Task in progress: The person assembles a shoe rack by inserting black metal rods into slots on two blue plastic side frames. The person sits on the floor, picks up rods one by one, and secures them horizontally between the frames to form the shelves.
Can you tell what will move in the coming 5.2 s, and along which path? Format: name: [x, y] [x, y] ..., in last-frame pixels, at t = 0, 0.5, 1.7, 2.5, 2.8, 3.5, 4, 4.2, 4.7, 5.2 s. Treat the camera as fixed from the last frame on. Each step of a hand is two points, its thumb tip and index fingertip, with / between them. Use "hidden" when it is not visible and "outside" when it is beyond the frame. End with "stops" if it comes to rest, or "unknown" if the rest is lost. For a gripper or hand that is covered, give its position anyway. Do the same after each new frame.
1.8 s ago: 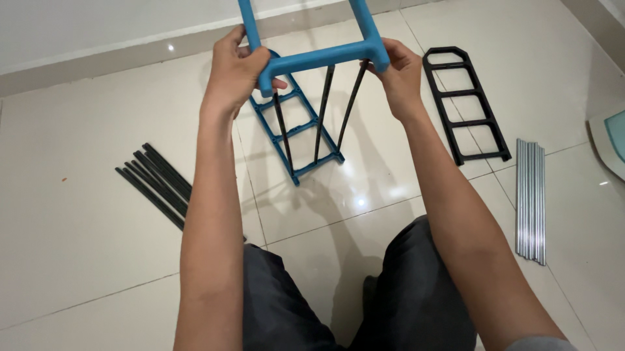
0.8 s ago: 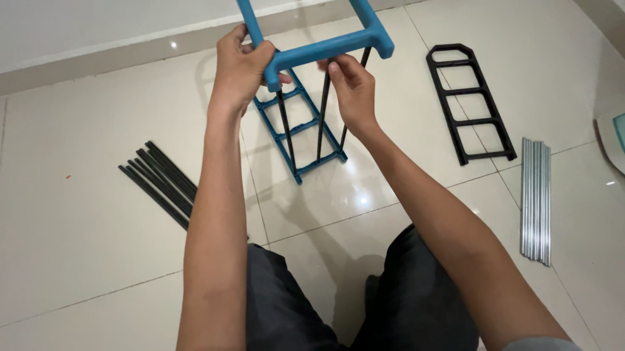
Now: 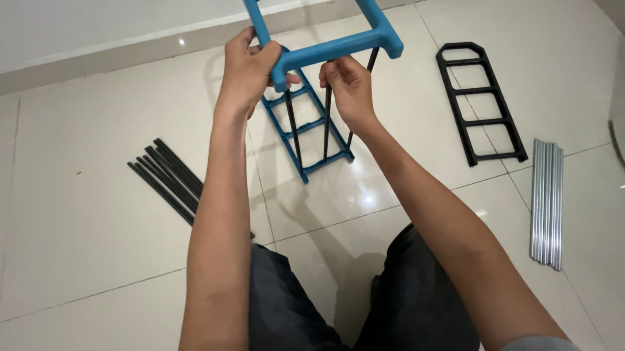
black metal rod: [372, 60] [372, 60] [360, 100] [360, 100] [360, 99] [358, 102] [372, 67] stops
right hand: [327, 61]/[318, 62] [334, 62]/[323, 63] [379, 46]/[369, 44] [381, 43]/[369, 53] [380, 43]/[368, 54] [383, 52]/[375, 48] [395, 53]/[390, 50] [355, 72]/[350, 72] [331, 64]/[322, 63] [326, 64]/[318, 62]

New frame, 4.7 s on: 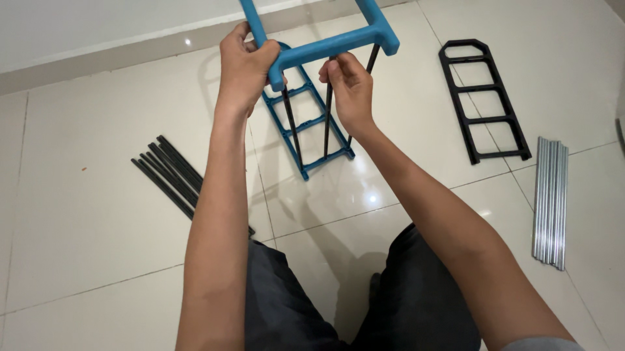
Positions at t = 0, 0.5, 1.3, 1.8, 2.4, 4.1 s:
blue plastic side frame: [320, 37] [321, 37] [323, 40] [325, 39] [324, 36] [295, 17]
black metal rod: [327, 112] [328, 111] [324, 112] [325, 111] [326, 110] [325, 98]
left hand: [272, 43]/[262, 20] [273, 43]/[264, 23] [276, 46]/[264, 23] [278, 46]/[266, 24] [274, 38]/[282, 45] [292, 47]/[291, 32]
right hand: [331, 61]/[323, 60] [326, 61]/[319, 59] [328, 57]/[316, 63] [354, 51]/[331, 56] [350, 37]/[326, 48] outside

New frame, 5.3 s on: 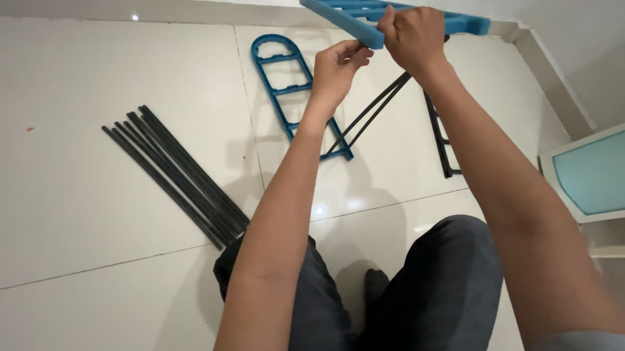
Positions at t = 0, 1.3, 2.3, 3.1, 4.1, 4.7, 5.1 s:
blue plastic side frame: [381, 18] [394, 37] [408, 42] outside [389, 9] [396, 12] [395, 19]
black metal rod: hidden [340, 111] [354, 118] [353, 124] stops
left hand: [368, 50]/[372, 42] [368, 33]/[357, 32] [369, 41]/[358, 40] [369, 52]/[352, 46] [361, 48]/[347, 44] [361, 45]/[355, 47] [352, 44]/[355, 53]

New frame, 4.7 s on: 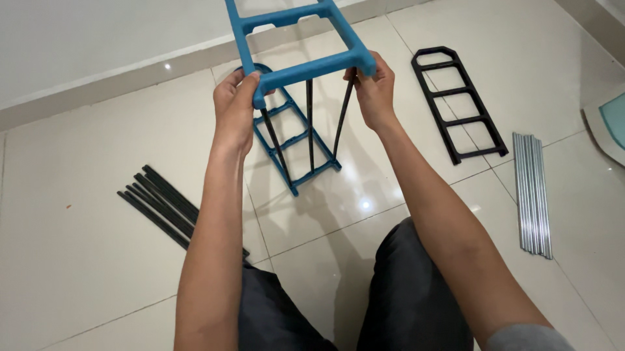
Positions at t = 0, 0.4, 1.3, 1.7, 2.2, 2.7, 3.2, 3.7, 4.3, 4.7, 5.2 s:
blue plastic side frame: [293, 24] [293, 31] [296, 42] [296, 47] [288, 36] [263, 38] [253, 36] [251, 35] [312, 5] outside [317, 3]
black metal rod: [344, 112] [343, 112] [341, 110] [341, 113] [377, 95] [376, 72] [361, 28] [365, 24] [400, 47] [394, 72] [386, 80]
black metal rod: [276, 144] [276, 146] [276, 145] [276, 148] [294, 129] [294, 122] [288, 123] [285, 120] [308, 108] [309, 110] [309, 114]
left hand: [257, 73]/[262, 72] [250, 73]/[263, 78] [263, 74]/[268, 75] [261, 77]/[266, 78] [251, 72]/[252, 71] [234, 81]/[240, 84] [229, 83]/[233, 94] [228, 78]/[231, 83] [256, 61]/[259, 65] [266, 57]/[262, 56] [269, 51]/[276, 69]
right hand: [356, 61]/[350, 60] [363, 58]/[349, 65] [361, 55]/[351, 62] [378, 53]/[362, 58] [366, 28]/[352, 38] [339, 39]/[329, 39] [327, 42]/[319, 30] [331, 40]/[326, 32] [358, 35]/[367, 9] [362, 42]/[369, 9] [363, 42]/[365, 18]

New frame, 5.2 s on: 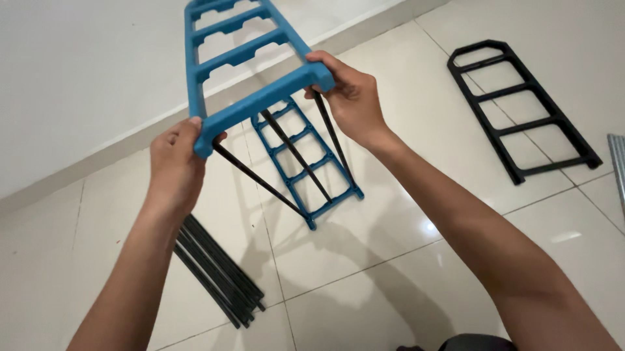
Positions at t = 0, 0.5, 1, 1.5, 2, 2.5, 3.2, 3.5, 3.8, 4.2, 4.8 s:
blue plastic side frame: [240, 53] [259, 55] [257, 56] [224, 68] [227, 71] [216, 88] [229, 82] [223, 83] [218, 87] [215, 99] [213, 108]
black metal rod: [259, 180] [296, 172] stops
left hand: [195, 119]/[217, 133] [234, 94]/[221, 61] [305, 87]/[296, 69] [285, 84]/[280, 67] [288, 78]/[286, 60] [297, 74]/[291, 71] [302, 80]/[296, 71] [301, 78]/[292, 77] [301, 74]/[294, 72] [305, 71]/[294, 74] [295, 73]/[286, 74]
right hand: [315, 83]/[304, 55] [315, 86]/[303, 61] [317, 84]/[311, 53] [319, 77]/[316, 53] [315, 78]/[308, 66] [323, 73]/[318, 72] [328, 78]/[319, 73] [326, 75]/[319, 77] [326, 73]/[318, 77] [326, 70]/[323, 84] [322, 73]/[314, 81]

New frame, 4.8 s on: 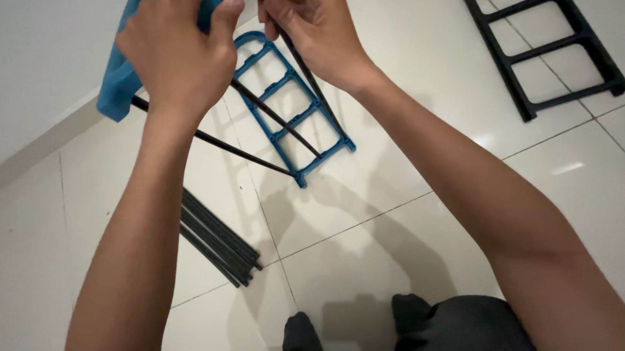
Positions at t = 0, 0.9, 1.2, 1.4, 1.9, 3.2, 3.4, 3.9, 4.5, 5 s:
blue plastic side frame: [119, 63] [118, 53] [118, 45] [127, 51] outside [112, 8] [155, 48] [149, 28] [192, 71] [169, 42]
black metal rod: [311, 81] [310, 81] [314, 78] [324, 82] [318, 106] stops
left hand: [231, 4]/[218, 6] [234, 8]/[222, 14] [241, 14]/[226, 1] [254, 19]/outside [206, 50]/outside [137, 110]/[104, 90] [140, 111]/[95, 88] [146, 106]/[102, 81] [133, 94]/[75, 71] [120, 91]/[133, 76]
right hand: [268, 2]/[262, 15] [274, 2]/[265, 22] outside/[267, 5] outside [257, 13]/outside [189, 44]/[216, 66] [192, 40]/[220, 66] outside outside outside

